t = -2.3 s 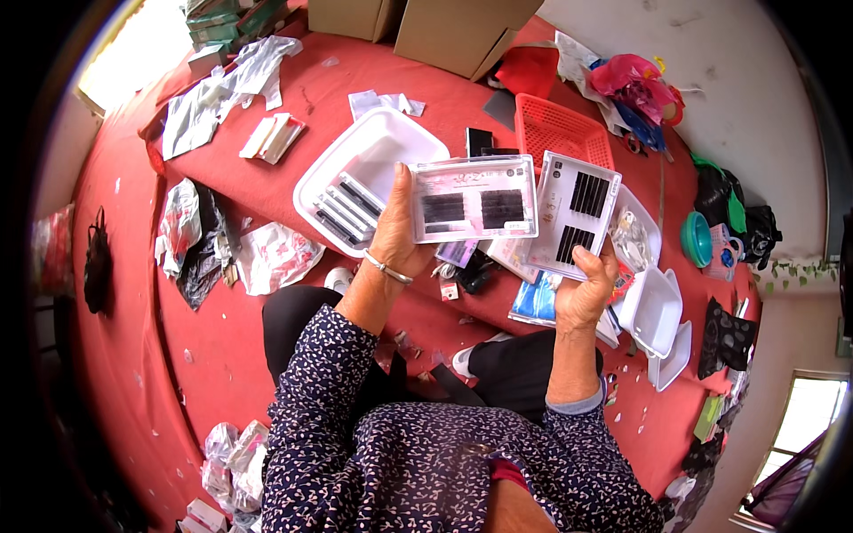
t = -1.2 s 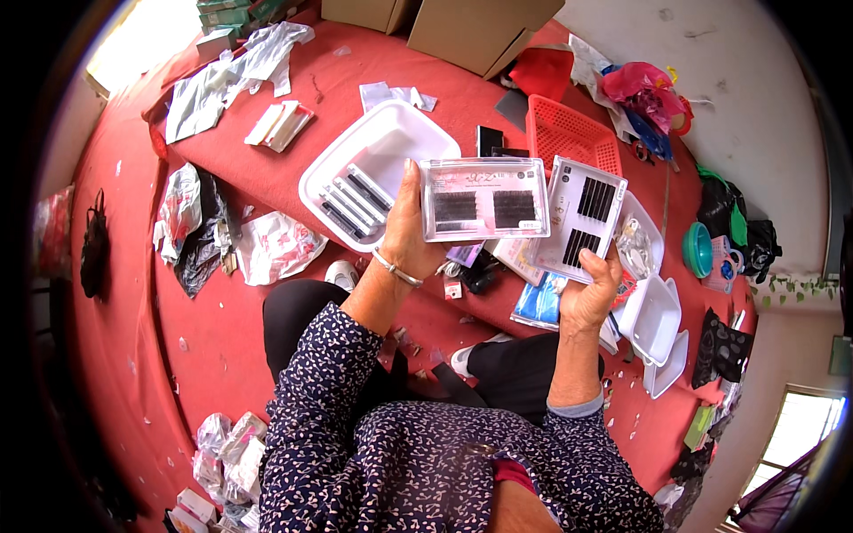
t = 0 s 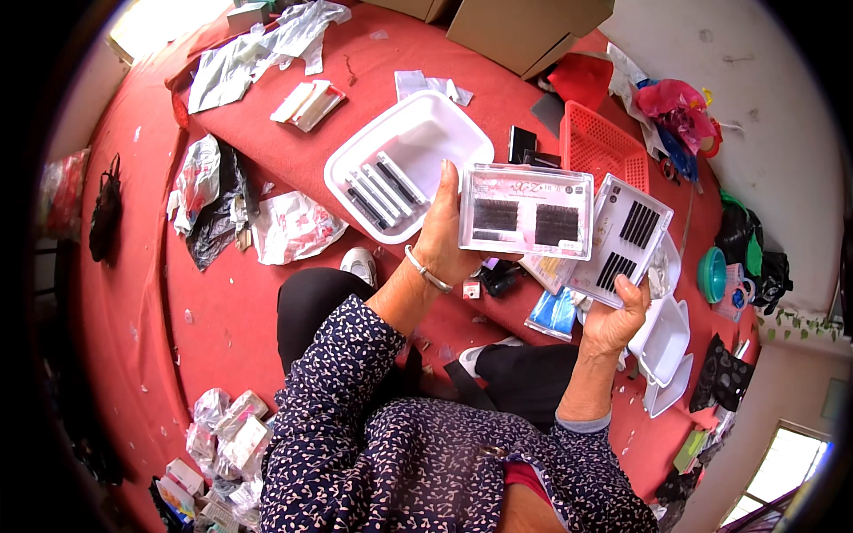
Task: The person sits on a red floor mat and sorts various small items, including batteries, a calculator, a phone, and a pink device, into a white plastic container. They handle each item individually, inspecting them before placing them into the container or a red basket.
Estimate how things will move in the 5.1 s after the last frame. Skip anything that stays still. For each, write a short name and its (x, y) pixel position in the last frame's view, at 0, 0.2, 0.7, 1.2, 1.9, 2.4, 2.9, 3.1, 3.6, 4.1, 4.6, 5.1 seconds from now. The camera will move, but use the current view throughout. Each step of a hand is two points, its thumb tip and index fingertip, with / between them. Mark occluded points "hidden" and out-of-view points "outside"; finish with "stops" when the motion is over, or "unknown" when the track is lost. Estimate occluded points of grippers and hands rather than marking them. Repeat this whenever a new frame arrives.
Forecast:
clear eyelash case with pink card: (526, 211) (528, 213) (521, 217) (511, 219) (514, 218) (526, 216) (518, 218) (522, 219) (534, 221) (546, 231) (556, 227) (564, 251)
clear eyelash case with white card: (621, 241) (623, 244) (596, 237) (599, 241) (598, 242) (607, 239) (604, 238) (598, 232) (617, 241) (626, 247) (619, 236) (613, 233)
left hand: (437, 157)/(525, 172) (450, 159)/(520, 174) (502, 230)/(513, 175) (484, 224)/(504, 182) (481, 201)/(504, 177) (491, 204)/(512, 173) (458, 180)/(512, 194) (479, 190)/(506, 199) (467, 179)/(510, 198) (487, 199)/(537, 213) (533, 258)/(551, 219) (521, 261)/(546, 237)
right hand: (624, 280)/(633, 245) (624, 286)/(634, 247) (603, 274)/(614, 240) (603, 275)/(612, 246) (603, 278)/(609, 242) (610, 275)/(618, 244) (607, 268)/(613, 244) (602, 263)/(608, 239) (618, 275)/(625, 249) (623, 287)/(635, 249) (622, 263)/(630, 246) (613, 266)/(620, 247)

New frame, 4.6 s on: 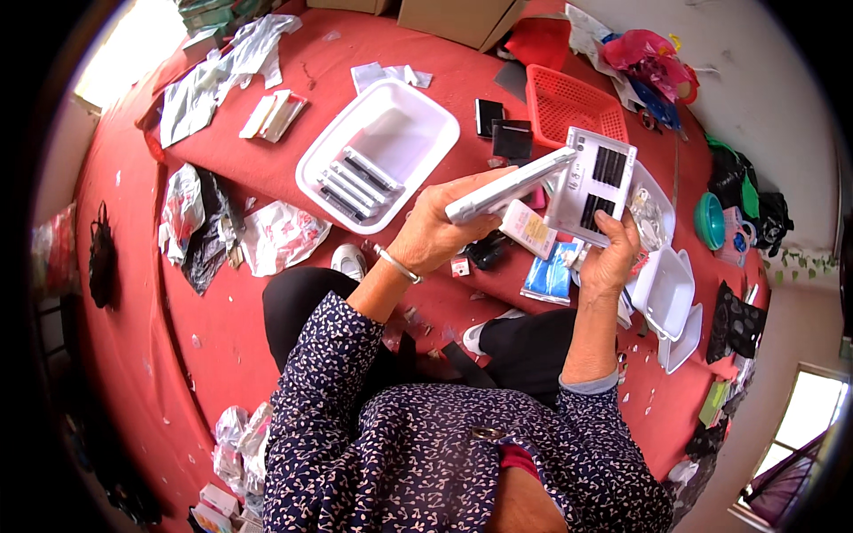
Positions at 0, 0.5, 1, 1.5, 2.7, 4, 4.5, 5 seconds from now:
clear eyelash case with pink card: (512, 184) (526, 208) (469, 202) hidden (496, 227) (384, 143) (390, 149) (390, 149)
clear eyelash case with white card: (592, 187) (583, 184) (577, 176) (430, 127) (380, 160) stops
flat white and pink packet: (529, 229) (529, 229) (529, 229) (529, 229) (529, 229) (529, 229) (527, 223) (542, 204)
left hand: (499, 221)/(512, 179) (491, 228)/(510, 198) (469, 208)/(472, 197) (461, 323)/(458, 313) (485, 231)/(493, 224) (483, 317)/(473, 299) (469, 324)/(462, 309) (472, 326)/(465, 309)
right hand: (601, 214)/(608, 196) (591, 218)/(596, 197) (586, 201)/(588, 189) (441, 144)/(450, 132) (571, 159)/(535, 170) (399, 158)/(404, 146) (530, 248)/(540, 215) (552, 223)/(550, 215)

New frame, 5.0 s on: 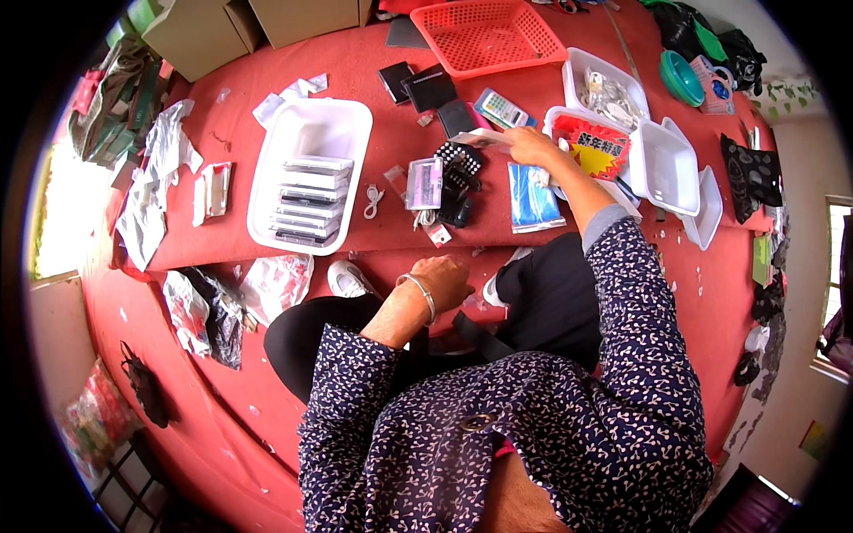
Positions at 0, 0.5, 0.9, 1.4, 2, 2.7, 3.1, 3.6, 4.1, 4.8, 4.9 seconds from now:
flat white and pink packet: (482, 139) (482, 124) (482, 161) (489, 167) stops
left hand: (468, 291)/(456, 276) (460, 289)/(450, 274) (450, 286)/(445, 276) (443, 286)/(440, 272) (456, 280)/(450, 274) (441, 302)/(432, 287) (432, 295)/(426, 279) (461, 290)/(450, 274) (480, 296)/(473, 284) stops
right hand: (512, 149)/(507, 142) (503, 149)/(505, 147) (481, 154)/(491, 150) (513, 126)/(520, 107) (501, 120)/(517, 108) (438, 247)/(441, 240) (439, 247)/(440, 239) (451, 248)/(454, 246) (429, 131)/(448, 111) (439, 104)/(446, 91) (455, 95)/(461, 88)

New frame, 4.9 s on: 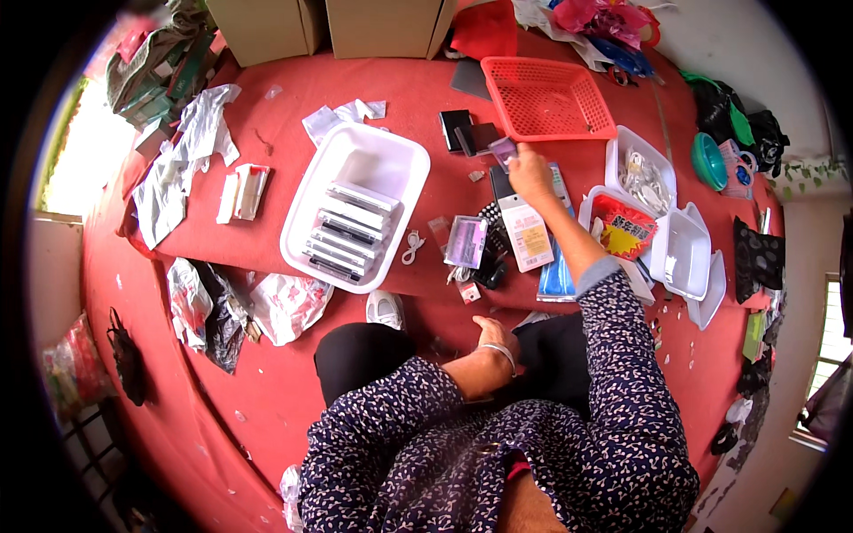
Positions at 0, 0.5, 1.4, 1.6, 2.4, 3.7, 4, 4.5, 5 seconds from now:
purple eyelash case with black back: (504, 152) (542, 171) (513, 183) (483, 178) (512, 206) (522, 242) (518, 249) (457, 197) (464, 201)
crumpled white wiping cloth: (596, 241) (596, 241) (596, 241) (596, 241) (589, 204) (557, 197) (559, 191) (616, 234) (597, 248)
left hand: (507, 356)/(499, 339) (522, 288)/(516, 270) (468, 192)/(465, 199) (446, 184)/(444, 192) (493, 205)/(492, 207) (482, 195)/(531, 198) (480, 198)/(532, 206) (402, 163)/(445, 146) (408, 167)/(455, 148)
right hand: (513, 157)/(519, 151) (565, 175)/(559, 173) (527, 206)/(518, 195) (545, 197)/(542, 190) (594, 208)/(594, 200) (559, 191)/(563, 189) (567, 194)/(575, 189) (626, 234)/(624, 228) (597, 219)/(597, 215)

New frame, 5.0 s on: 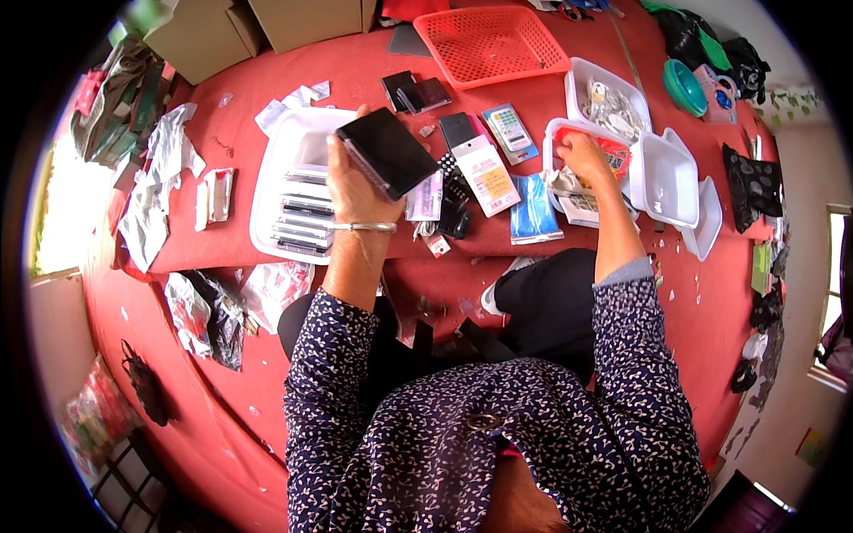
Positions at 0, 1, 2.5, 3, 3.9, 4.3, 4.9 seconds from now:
purple eyelash case with black back: (386, 153) (317, 148) (320, 166) stops
purple eyelash case with black back: (425, 96) (425, 96) (403, 97) (317, 131) (323, 157) stops
purple eyelash case with black back: (399, 91) (399, 91) (399, 91) (399, 91) (403, 91) (401, 86) (448, 126)
left hand: (330, 135)/(372, 107) (484, 317)/(481, 299) (474, 293)/(467, 275) (481, 308)/(475, 278) (481, 312)/(472, 292) (473, 301)/(466, 286) (491, 207)/(476, 141)
right hand: (557, 153)/(558, 149) (337, 156)/(343, 148) (416, 83)/(419, 97) (319, 134)/(333, 132) (396, 110)/(418, 85) (424, 74)/(400, 85) (492, 116)/(458, 120)

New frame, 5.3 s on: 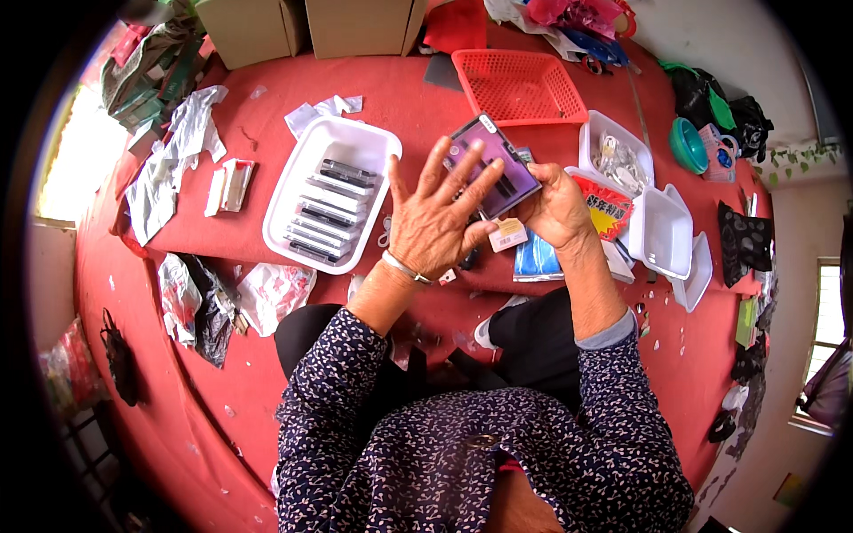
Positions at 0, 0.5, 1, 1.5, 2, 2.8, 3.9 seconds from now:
purple eyelash case with black back: (490, 167) (478, 175) (469, 202) (456, 174) (464, 175) (479, 202) (358, 158)
left hand: (500, 226)/(495, 166) (476, 201)/(438, 127) (450, 165)/(434, 167) (429, 156)/(457, 164) (434, 163)/(451, 156) (467, 188)/(489, 200) (481, 353)/(488, 337)
right hand: (536, 165)/(502, 159) (510, 179)/(484, 168) (499, 188)/(476, 186) (481, 201)/(471, 164) (509, 169)/(504, 167) (508, 177)/(501, 151) (360, 163)/(367, 164)

